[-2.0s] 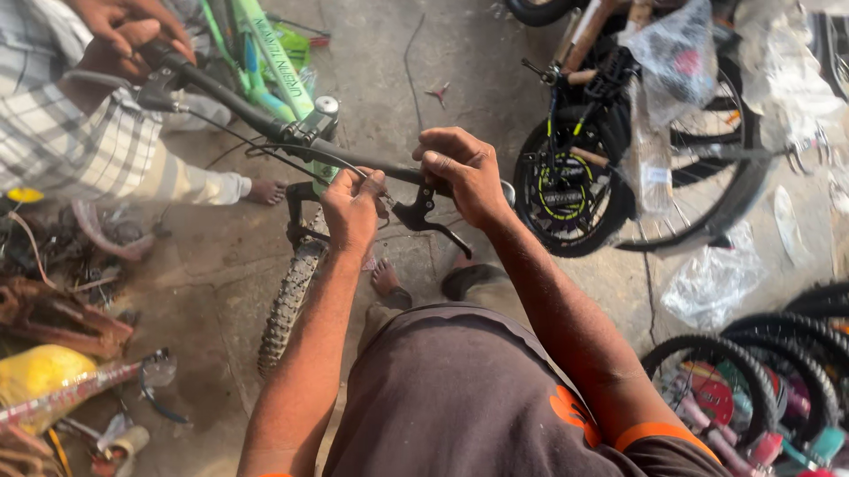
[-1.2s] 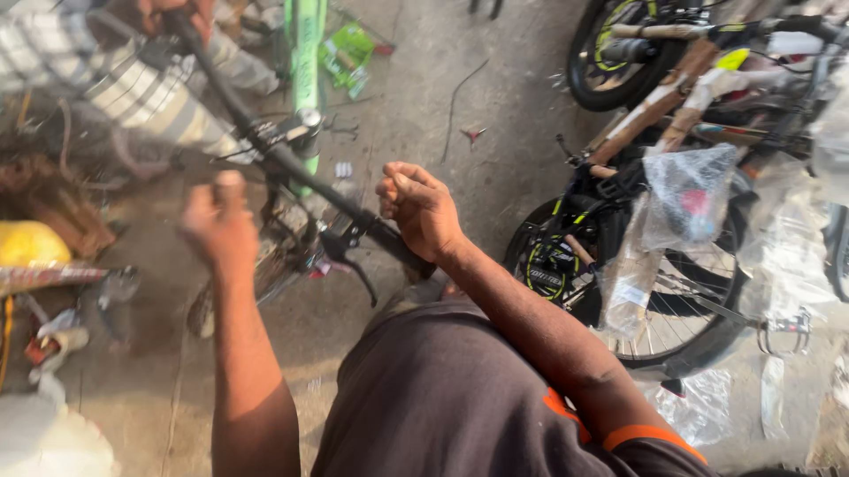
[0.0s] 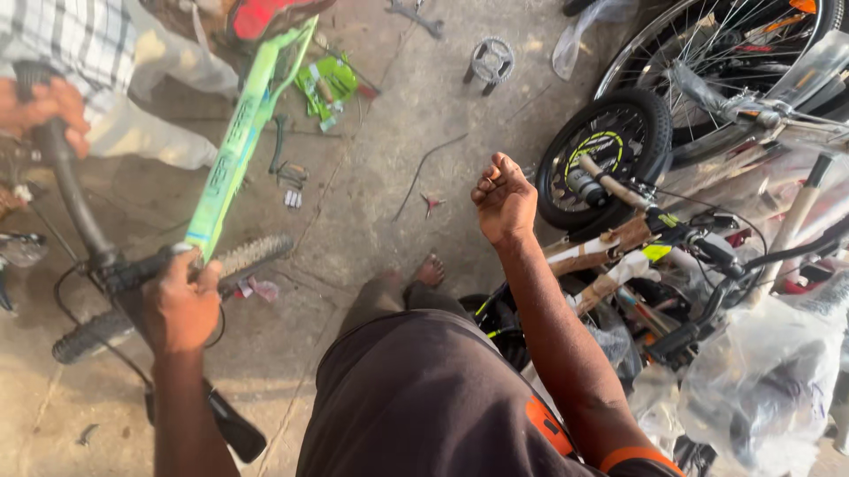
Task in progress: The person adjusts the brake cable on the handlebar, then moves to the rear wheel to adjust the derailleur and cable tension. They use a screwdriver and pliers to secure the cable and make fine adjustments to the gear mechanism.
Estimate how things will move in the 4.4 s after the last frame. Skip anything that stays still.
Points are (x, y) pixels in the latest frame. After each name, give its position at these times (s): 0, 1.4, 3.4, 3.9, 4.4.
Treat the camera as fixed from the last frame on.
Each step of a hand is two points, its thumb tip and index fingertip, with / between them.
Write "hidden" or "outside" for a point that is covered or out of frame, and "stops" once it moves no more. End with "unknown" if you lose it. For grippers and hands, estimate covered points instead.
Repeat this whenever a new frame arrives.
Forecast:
green bicycle: (219, 192) outside stops
left hand: (217, 263)/(200, 253) outside outside outside outside
right hand: (506, 159)/(499, 158) outside unknown

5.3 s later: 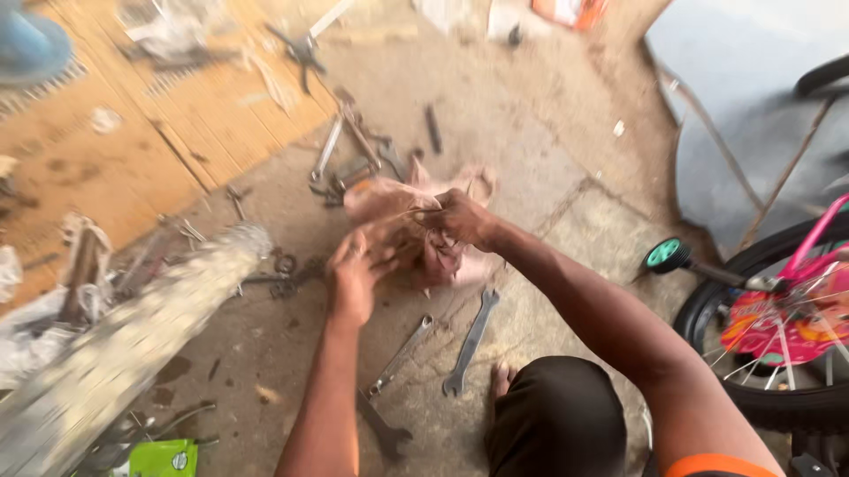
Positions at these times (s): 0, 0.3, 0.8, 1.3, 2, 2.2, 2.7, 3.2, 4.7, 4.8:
dirty pink rag: (431, 225) (417, 269) (325, 353) (313, 350) (207, 419) (202, 446) (233, 349) (280, 376) (220, 445) (212, 460)
left hand: (365, 237)/(385, 230) (391, 263)/(384, 231) (292, 307)/(277, 279) (271, 300)/(254, 275) (257, 409)/(240, 401) outside outside outside outside outside
right hand: (421, 225)/(418, 228) (385, 231)/(384, 201) (292, 425)/(274, 364) (317, 350)/(329, 334) (222, 349)/(226, 354) (192, 282)/(217, 277) (233, 299)/(249, 301) (241, 308)/(265, 315) (197, 377)/(212, 373) (188, 398)/(187, 389)

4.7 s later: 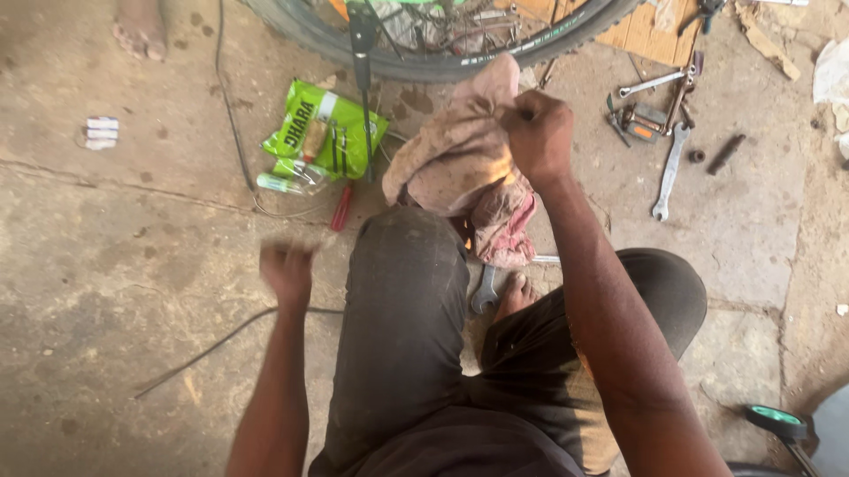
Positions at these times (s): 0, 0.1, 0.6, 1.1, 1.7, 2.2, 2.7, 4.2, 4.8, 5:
green bicycle: (385, 20) (385, 20) (385, 20) outside outside outside stops
dirty pink rag: (467, 166) (464, 167) (465, 199) stops
red Y-shaped hex wrench: hidden (307, 189) (519, 52) (558, 46) (525, 100) hidden hidden hidden hidden hidden
black brake cable with metal tip: hidden hidden outside outside (342, 8) (369, 66) (405, 36) (465, 111) stops
left hand: (299, 237)/(297, 244) (317, 180)/(315, 182) outside outside outside outside/(344, 14) outside (466, 41)/(463, 33) (464, 47)/(466, 35) (478, 45)/(473, 33)
right hand: (503, 113)/(510, 122) (493, 117)/(496, 112) (500, 86)/(490, 86) (533, 83)/(522, 85) (514, 121)/(511, 119) (423, 120)/(431, 91) (486, 96)/(471, 106) (484, 128)/(477, 125) stops

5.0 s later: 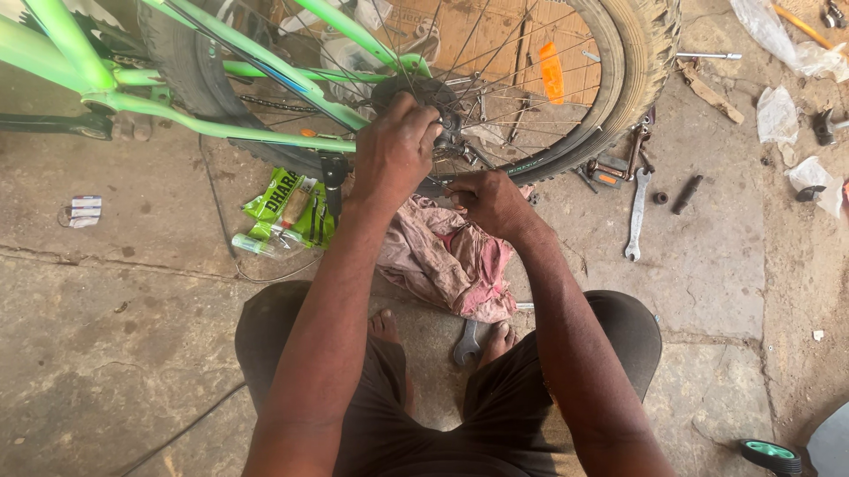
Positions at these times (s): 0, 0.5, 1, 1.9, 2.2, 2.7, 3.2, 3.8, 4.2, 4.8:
black brake cable with metal tip: (431, 184) (430, 181) (349, 137) (340, 139) (406, 174) (424, 179) (429, 181) (410, 180) (423, 178) (410, 172)
left hand: (439, 127)/(434, 118) (436, 107)/(430, 111) (433, 131)/(434, 117) (422, 133)/(423, 125) (383, 119)/(383, 116) (424, 139)/(437, 121) (433, 135)/(429, 127) (391, 101)/(388, 110) (418, 141)/(438, 124) (401, 108)/(398, 131)
right hand: (453, 195)/(448, 191) (450, 198)/(447, 192) (461, 194)/(454, 185) (460, 194)/(452, 185) (457, 196)/(450, 188) (463, 196)/(454, 187) (461, 196)/(454, 187) (467, 195)/(455, 186) (473, 194)/(461, 187) (473, 194)/(462, 184)

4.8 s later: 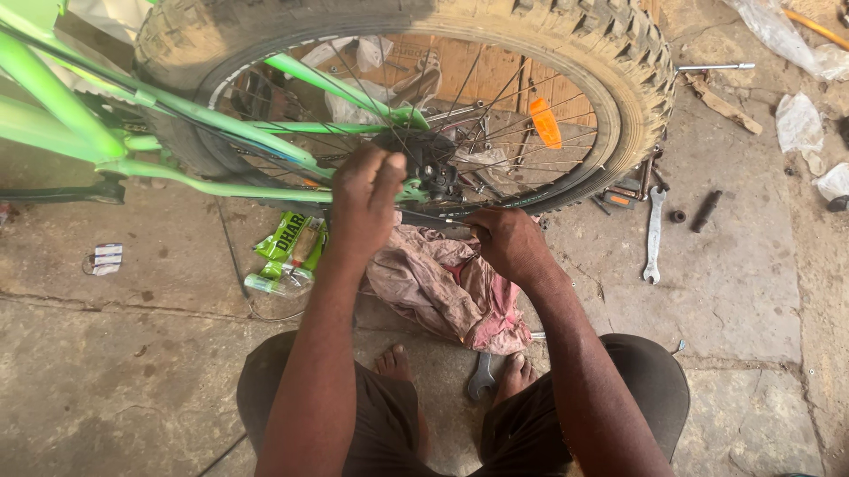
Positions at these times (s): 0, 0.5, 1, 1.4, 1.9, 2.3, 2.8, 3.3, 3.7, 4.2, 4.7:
black brake cable with metal tip: (411, 213) (421, 210) (430, 213) (330, 179) (334, 189) (337, 191) (335, 191) (335, 193) (334, 194) (333, 192) (326, 199)
left hand: (397, 157)/(395, 177) (410, 186)/(423, 177) (435, 179)/(430, 171) (429, 186)/(421, 191) (428, 177)/(424, 166) (416, 177)/(418, 168) (421, 179)/(425, 167) stops
right hand: (477, 231)/(465, 221) (480, 229)/(470, 218) (481, 226)/(472, 218) (498, 189)/(493, 181) (500, 183)/(519, 157) (483, 206)/(470, 194) (484, 206)/(467, 191) (486, 208)/(468, 192) (484, 210)/(467, 194) (483, 201)/(465, 185) (472, 203)/(458, 196)

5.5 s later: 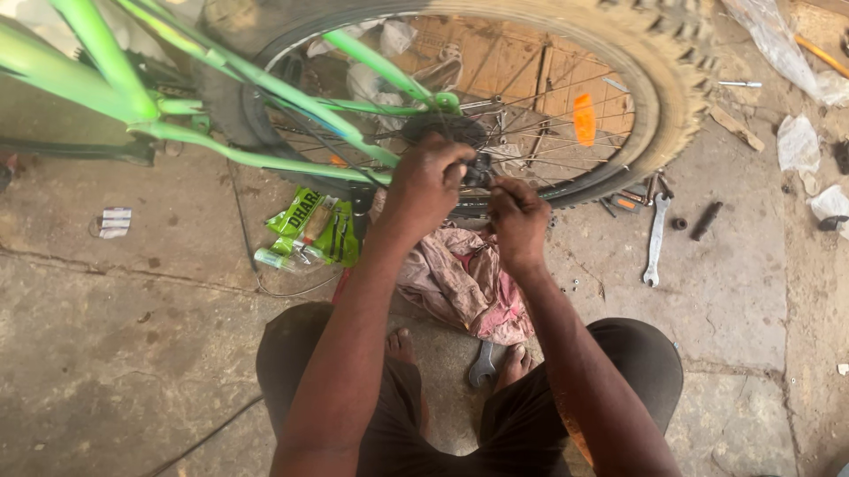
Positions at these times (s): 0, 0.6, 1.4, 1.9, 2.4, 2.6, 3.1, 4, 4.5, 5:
black brake cable with metal tip: (358, 170) (378, 167) (350, 195) (337, 181) (317, 185) (314, 184) (308, 189) (291, 191) (287, 188) (310, 188)
left hand: (463, 167)/(472, 155) (483, 162)/(485, 156) (472, 221)/(473, 221) (471, 182)/(480, 168) (449, 181)/(446, 165) (448, 179)/(444, 164) (437, 176)/(436, 167) (416, 173)/(422, 174) (416, 180)/(416, 181) (439, 170)/(441, 165)
right hand: (500, 196)/(491, 184) (541, 182)/(543, 169) (528, 178)/(535, 169) (524, 137)/(526, 132) (487, 131)/(483, 124) (487, 132)/(483, 125) (480, 138)/(476, 125) (468, 152)/(457, 141) (465, 147)/(464, 144) (480, 143)/(476, 146)

